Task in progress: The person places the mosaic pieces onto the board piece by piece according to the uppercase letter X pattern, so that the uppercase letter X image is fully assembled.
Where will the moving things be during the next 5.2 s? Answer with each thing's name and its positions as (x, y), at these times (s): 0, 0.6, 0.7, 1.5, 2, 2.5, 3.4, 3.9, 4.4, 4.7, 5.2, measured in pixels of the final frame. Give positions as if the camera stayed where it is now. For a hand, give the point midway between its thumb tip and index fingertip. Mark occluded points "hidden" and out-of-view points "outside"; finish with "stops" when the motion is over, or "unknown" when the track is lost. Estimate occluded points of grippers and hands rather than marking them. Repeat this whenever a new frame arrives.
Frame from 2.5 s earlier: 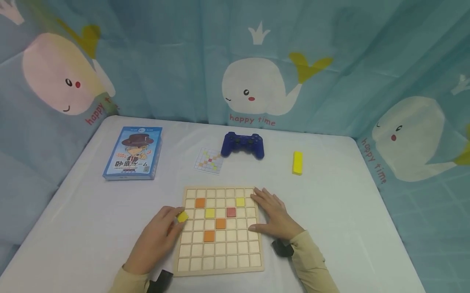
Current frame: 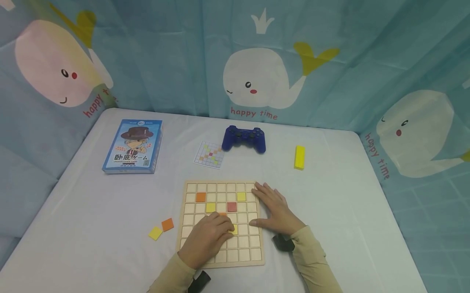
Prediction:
yellow square mosaic tile: (155, 233) (155, 233) (155, 233) (156, 234) (155, 234) (171, 234) (197, 245) stops
left hand: (229, 236) (218, 233) (207, 233) (152, 238) (151, 237) (167, 237) (193, 251) (194, 252) (195, 251) (193, 245) (162, 225)

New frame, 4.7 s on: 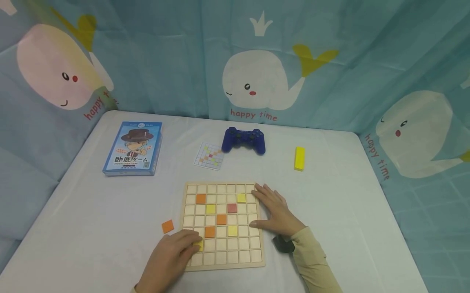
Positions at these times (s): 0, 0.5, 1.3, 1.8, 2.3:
orange square mosaic tile: (167, 226) (167, 226) (177, 219) (226, 229) (242, 245)
left hand: (193, 246) (162, 226) (174, 221) (223, 232) (238, 250)

